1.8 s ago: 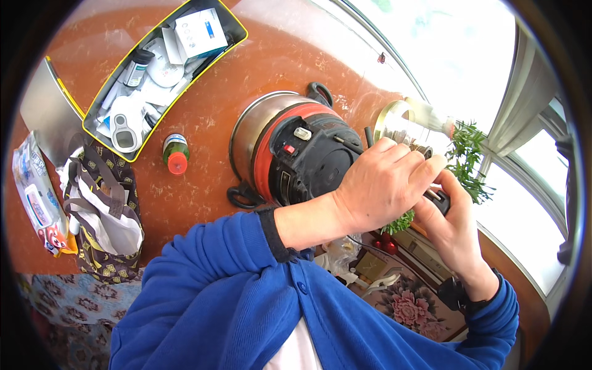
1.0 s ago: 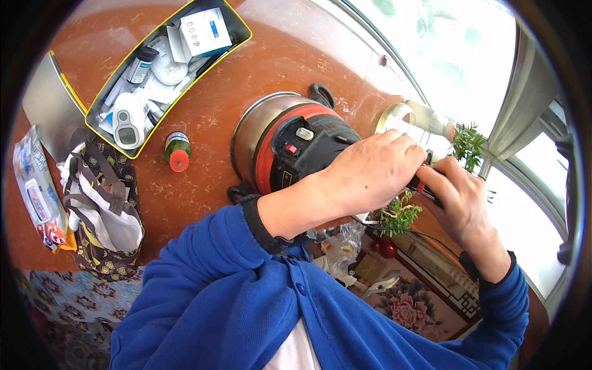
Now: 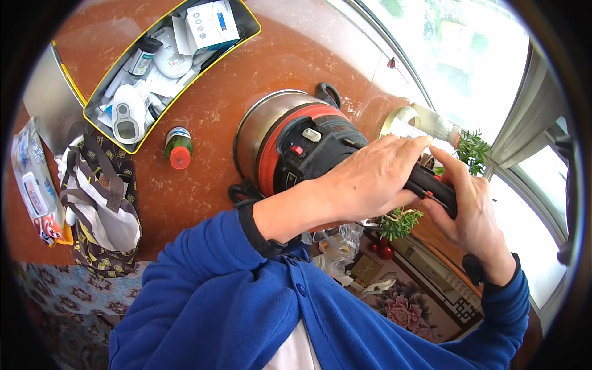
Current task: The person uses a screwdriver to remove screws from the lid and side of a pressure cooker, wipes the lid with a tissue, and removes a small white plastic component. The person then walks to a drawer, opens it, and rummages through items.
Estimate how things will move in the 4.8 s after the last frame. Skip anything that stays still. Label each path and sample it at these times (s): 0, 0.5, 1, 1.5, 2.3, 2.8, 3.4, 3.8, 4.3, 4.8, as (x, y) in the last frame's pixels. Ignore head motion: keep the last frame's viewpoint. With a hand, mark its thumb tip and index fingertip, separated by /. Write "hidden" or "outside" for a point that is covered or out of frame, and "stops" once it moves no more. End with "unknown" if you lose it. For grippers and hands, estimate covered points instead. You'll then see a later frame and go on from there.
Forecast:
black and red multi-bit screwdriver: (422, 182) (422, 192) (423, 191) (423, 184) (425, 196) (425, 195) (423, 191) (424, 191) (421, 190) (420, 183)
left hand: (413, 196)/(429, 155) (408, 204)/(428, 168) (413, 207)/(434, 148) (409, 201)/(428, 160) (406, 200)/(439, 133) (409, 195)/(422, 171) (413, 203)/(424, 165) (416, 204)/(419, 166) (410, 210)/(425, 169) (411, 201)/(420, 160)
right hand: (426, 205)/(437, 146) (431, 186)/(415, 193) (424, 209)/(423, 170) (437, 175)/(431, 172) (427, 214)/(422, 186) (417, 217)/(433, 169) (427, 210)/(425, 155) (427, 218)/(424, 160) (416, 221)/(432, 151) (421, 200)/(427, 156)

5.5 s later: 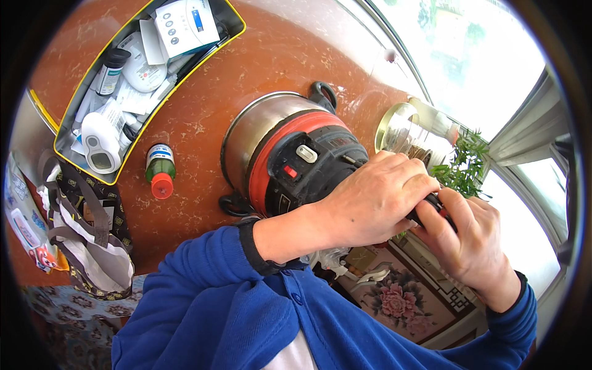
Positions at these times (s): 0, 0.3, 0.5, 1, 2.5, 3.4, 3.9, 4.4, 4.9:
black and red multi-bit screwdriver: (426, 208) (418, 219) (419, 218) (425, 231) (430, 223) (433, 228) (428, 227) (424, 232) (427, 228)
left hand: (411, 216)/(436, 187) (407, 221)/(422, 194) (406, 224)/(421, 196) (423, 209)/(424, 201) (422, 198)/(426, 188) (426, 209)/(423, 201) (421, 209)/(428, 197) (412, 202)/(408, 203) (417, 207)/(423, 189)
right hand: (430, 231)/(426, 203) (413, 240)/(424, 204) (412, 235)/(426, 202) (427, 228)/(422, 203) (424, 238)/(437, 184) (426, 238)/(430, 194) (416, 243)/(444, 169) (436, 221)/(420, 199) (421, 240)/(429, 185)

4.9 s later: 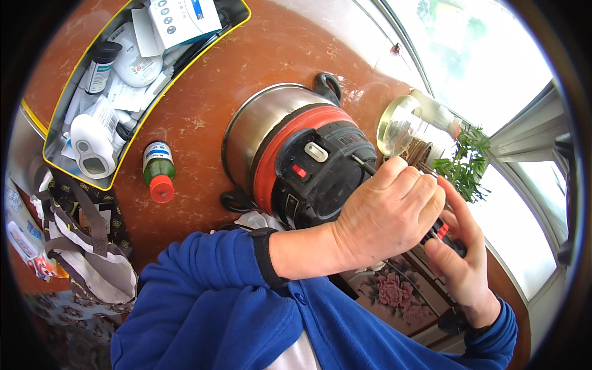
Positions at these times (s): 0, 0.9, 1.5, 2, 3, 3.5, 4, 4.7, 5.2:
red, black and steel cooker pot: (299, 155) (313, 159) (310, 162) (299, 164) (299, 162) (294, 160) (277, 153) (256, 228) (239, 245)
black and red multi-bit screwdriver: (435, 229) (414, 207) (413, 227) (397, 219) (417, 231) (400, 223) (352, 125) (326, 182) (308, 203)
left hand: (426, 208)/(433, 191) (343, 204)/(317, 66) (326, 190)/(316, 119) (300, 155)/(299, 128) (300, 152)/(303, 132) (292, 150)/(288, 122) (244, 178)/(221, 117) (245, 193)/(216, 168) (265, 207)/(207, 163)
right hand: (430, 242)/(438, 185) (445, 223)/(425, 201) (440, 249)/(418, 215) (406, 249)/(404, 207) (429, 252)/(420, 211) (404, 244)/(412, 209) (357, 149)/(344, 127) (337, 208)/(314, 189) (319, 229)/(292, 202)

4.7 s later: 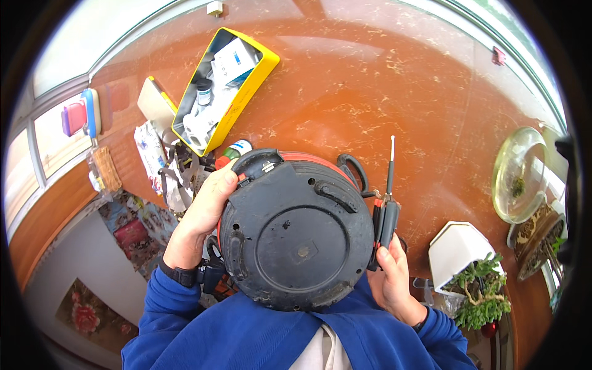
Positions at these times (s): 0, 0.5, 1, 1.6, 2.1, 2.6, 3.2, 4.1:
red, black and steel cooker pot: (296, 229) (275, 230) (272, 240) (277, 247) (293, 253) (286, 257) (284, 253) (322, 225)
black and red multi-bit screwdriver: (386, 217) (361, 233) (357, 235) (357, 237) (372, 240) (365, 239) (364, 238) (389, 238)
left hand: (232, 169)/(259, 162) (231, 178)/(255, 157) (228, 176)/(250, 168) (231, 177)/(245, 181) (274, 191)/(276, 189) (260, 205)/(268, 184) (255, 198)/(266, 178) (287, 183)/(306, 149)
right hand: (380, 249)/(376, 222) (352, 263)/(350, 227) (351, 265)/(347, 232) (352, 265)/(345, 236) (360, 267)/(354, 241) (357, 265)/(349, 241) (361, 264)/(351, 239) (373, 261)/(376, 241)

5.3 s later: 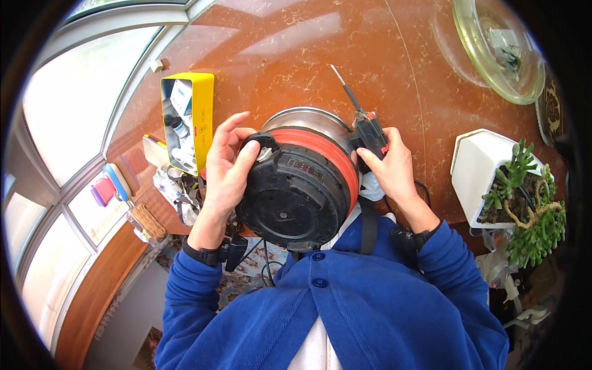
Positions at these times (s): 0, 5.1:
red, black and steel cooker pot: (298, 180) (289, 191)
black and red multi-bit screwdriver: (368, 129) (355, 262)
left hand: (261, 145)/(250, 112) (154, 334)/(159, 337)
right hand: (360, 151)/(379, 136) (351, 282)/(364, 257)

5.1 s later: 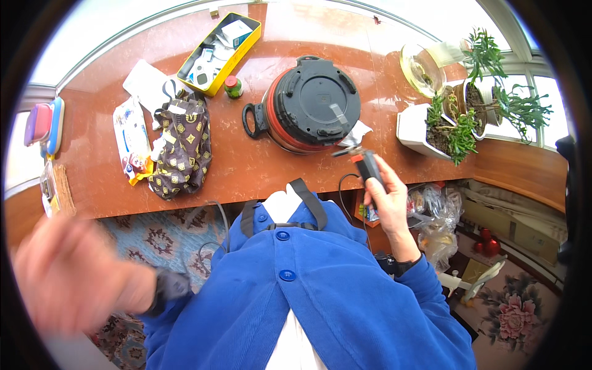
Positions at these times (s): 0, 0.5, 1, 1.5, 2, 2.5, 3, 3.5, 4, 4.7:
black and red multi-bit screwdriver: (364, 164) (380, 136) (382, 131) stops
crumpled white tissue: (356, 134) (356, 134) (352, 134) (317, 82) (325, 67) (351, 99) (348, 109) (277, 108) (270, 87) (283, 96)
left hand: (40, 255)/(53, 248) (216, 147)/(244, 155) (307, 167)/(306, 158) (314, 90)/(317, 85) (319, 76)/(323, 72) (344, 110)/(352, 105) (342, 111)/(345, 107) (275, 108)/(272, 103) (269, 87)/(266, 84) (275, 95)/(278, 89)
right hand: (368, 180)/(372, 155) (370, 147)/(387, 132) (357, 139)/(357, 137) (327, 132)/(354, 97) (321, 135)/(350, 97) (320, 140)/(349, 96) (320, 139)/(349, 97) (326, 138)/(354, 96) (332, 138)/(358, 96) (333, 138)/(360, 95)

